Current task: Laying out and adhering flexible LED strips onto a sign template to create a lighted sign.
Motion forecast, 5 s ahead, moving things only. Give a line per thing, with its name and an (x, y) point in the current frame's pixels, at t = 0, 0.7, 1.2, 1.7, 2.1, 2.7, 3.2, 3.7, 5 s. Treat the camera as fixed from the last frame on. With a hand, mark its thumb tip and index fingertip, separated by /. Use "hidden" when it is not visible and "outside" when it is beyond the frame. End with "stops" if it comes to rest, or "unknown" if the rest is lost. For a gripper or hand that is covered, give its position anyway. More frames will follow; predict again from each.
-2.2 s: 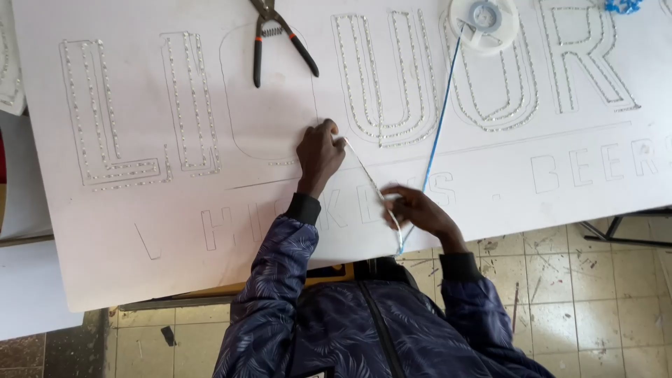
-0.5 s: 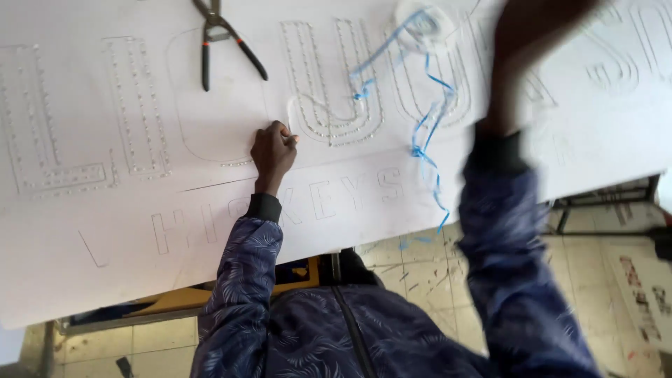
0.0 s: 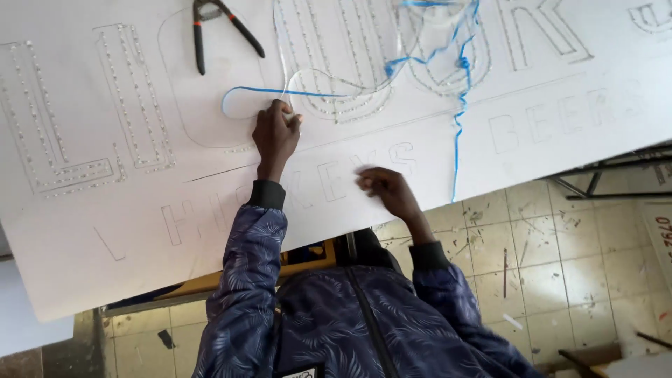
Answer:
flexible white LED strip: (294, 84) (281, 102) (285, 112) (279, 111) (279, 115) (276, 114) (276, 115) (271, 113) (275, 123)
left hand: (299, 119)/(290, 115) (285, 113)/(286, 111) (283, 109)/(283, 109) (282, 114)/(280, 118) (275, 120)/(280, 121) (275, 122)/(279, 125) (272, 122)/(279, 126) (269, 124)/(270, 108) (287, 136)/(275, 128)
right hand: (364, 181)/(357, 174) (298, 124)/(297, 100) (295, 121)/(295, 114) (291, 118)/(290, 116) (295, 116)/(294, 121) (307, 123)/(289, 121) (312, 130)/(290, 123) (314, 130)/(285, 123) (315, 143)/(292, 127)

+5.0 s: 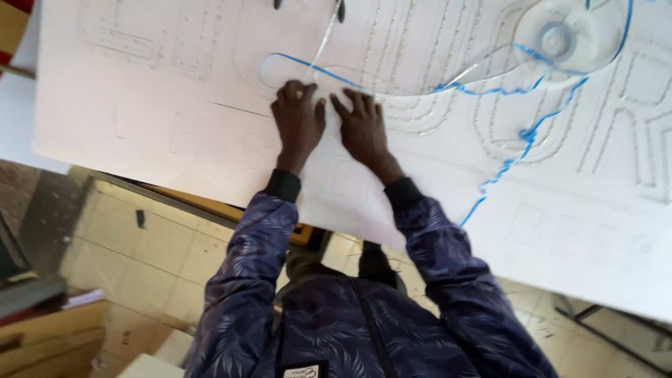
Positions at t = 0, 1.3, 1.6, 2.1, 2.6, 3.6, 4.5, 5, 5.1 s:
flexible white LED strip: (317, 84) (314, 71) (305, 50) (324, 17) (323, 52) (346, 33) (332, 60) (324, 58) (324, 52)
left hand: (322, 102)/(315, 88) (323, 97)/(315, 84) (301, 83)/(294, 63) (307, 16)/(305, 11) (289, 47)/(287, 37) (349, 17)/(349, 5) (307, 74)/(310, 64) stops
right hand: (345, 123)/(331, 96) (349, 107)/(342, 101) (338, 61)/(330, 38) (347, 50)/(342, 56) (329, 81)/(328, 75) (332, 135)/(320, 125) (356, 70)/(353, 53) (339, 37)/(332, 39) (339, 27)/(329, 34)

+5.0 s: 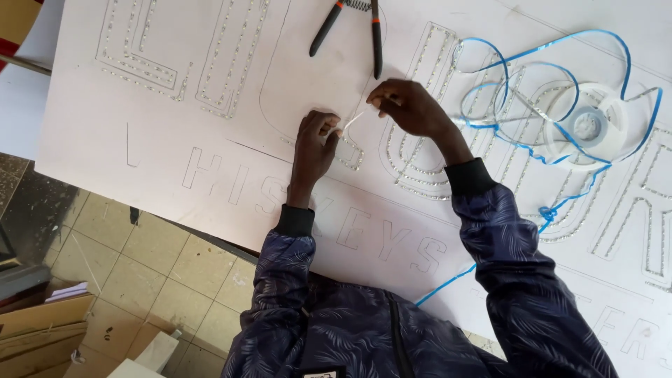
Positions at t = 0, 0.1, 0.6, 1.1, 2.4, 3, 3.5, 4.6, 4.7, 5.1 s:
black-handled tin snips: (354, 13) (354, 13) (354, 13) (354, 13) (354, 13) outside outside outside stops
flexible white LED strip: (355, 119) (356, 113) (345, 106) (350, 107) (358, 109) (362, 81) (369, 68) (377, 63) (381, 57) (377, 48)
left hand: (339, 131)/(340, 121) (339, 131)/(339, 124) (338, 130)/(339, 129) (338, 132)/(341, 132) (347, 125)/(352, 111) (357, 90)/(350, 87) (356, 91)/(349, 88) (395, 71)/(402, 50) (392, 60)/(404, 37) (382, 48)/(394, 18)
right hand: (375, 103)/(368, 102) (377, 92)/(364, 97) (353, 75)/(348, 81) (363, 78)/(353, 82) (356, 87)/(361, 72) (367, 47)/(381, 31) outside (369, 117)/(354, 97) (369, 117)/(354, 97) (362, 118)/(350, 99)

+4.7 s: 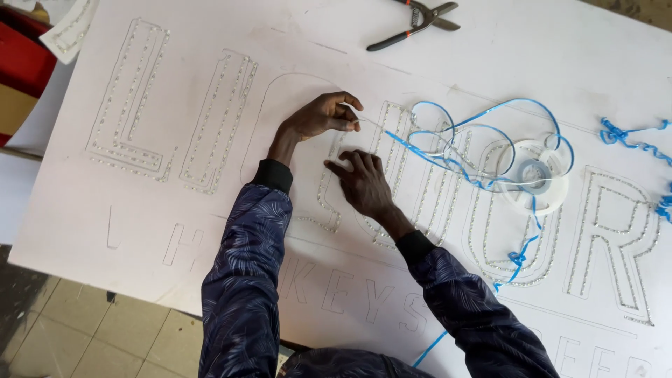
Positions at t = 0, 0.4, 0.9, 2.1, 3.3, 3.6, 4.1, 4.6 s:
flexible white LED strip: (346, 128) (343, 121) (341, 123) (344, 96) (342, 105) (343, 101) (338, 96) (342, 99)
blue backing tape: (517, 258) (517, 258) (517, 258) (446, 160) (447, 169) (446, 164) stops
left hand: (356, 131)/(364, 112) (348, 120)/(354, 96) (347, 119)/(353, 95) (349, 65)/(346, 25) (341, 105)/(341, 105) (341, 103)/(343, 101) (337, 98)/(336, 92) (342, 97)/(347, 83)
right hand: (342, 178)/(327, 162) (336, 180)/(323, 164) (324, 179)/(328, 147) (322, 154)/(334, 125) (322, 153)/(333, 125) (320, 149)/(331, 125) (322, 139)/(329, 112) (337, 137)/(332, 127)

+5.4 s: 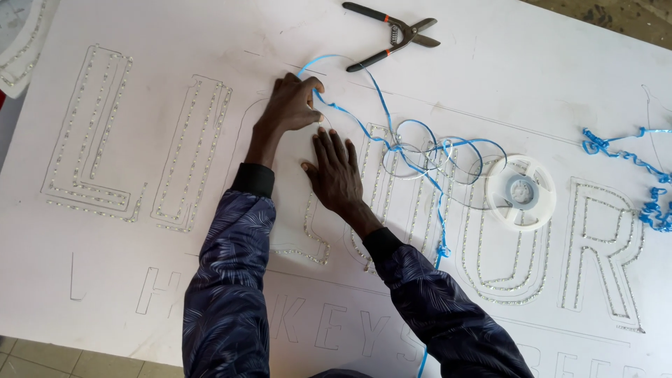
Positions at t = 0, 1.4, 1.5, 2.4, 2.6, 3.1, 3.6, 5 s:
flexible white LED strip: (318, 119) (312, 104) (313, 107) (307, 108) (306, 106) (304, 108) (293, 86) (311, 113)
blue backing tape: (430, 181) (424, 171) (424, 171) (424, 171) (424, 171) (424, 171) (415, 166) (341, 228)
left hand: (314, 118)/(322, 96) (304, 99)/(306, 102) (304, 98)/(306, 102) (301, 104)/(303, 107) (299, 105)/(300, 107) (301, 100)/(276, 63) (278, 82)/(275, 80) (299, 124)/(299, 104)
right hand: (301, 163)/(314, 135) (317, 137)/(323, 104) (318, 136)/(325, 103) (319, 136)/(309, 109) (319, 134)/(311, 108) (316, 137)/(307, 111) (357, 131)/(356, 110) (261, 260)/(254, 258)

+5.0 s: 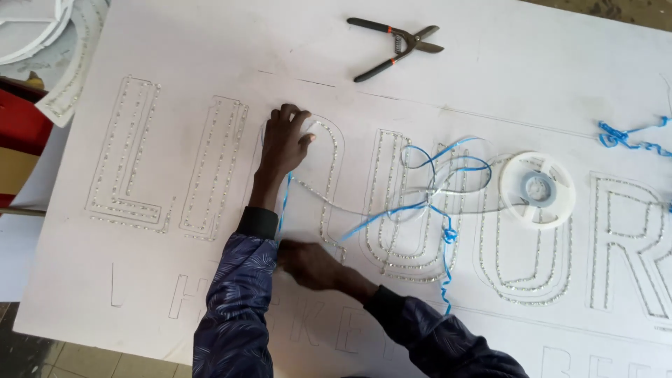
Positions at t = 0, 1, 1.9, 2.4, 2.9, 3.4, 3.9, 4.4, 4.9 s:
flexible white LED strip: (320, 124) (302, 124) (294, 121) (288, 114) (284, 116) stops
blue backing tape: (352, 231) (302, 279) stops
left hand: (309, 136)/(308, 116) (279, 112)/(276, 118) (275, 112)/(272, 118) (278, 109)/(271, 113) (280, 111)/(274, 113) (272, 112)/(270, 114) (267, 117)/(271, 120) (267, 119)/(269, 125) (268, 123)/(270, 131)
right hand: (278, 267)/(272, 265) (337, 158)/(337, 137) (304, 147)/(310, 126) (292, 148)/(294, 120) (288, 147)/(283, 124) (286, 149)/(289, 123) (285, 148)/(287, 124) (287, 145)/(287, 115) (290, 141)/(286, 119)

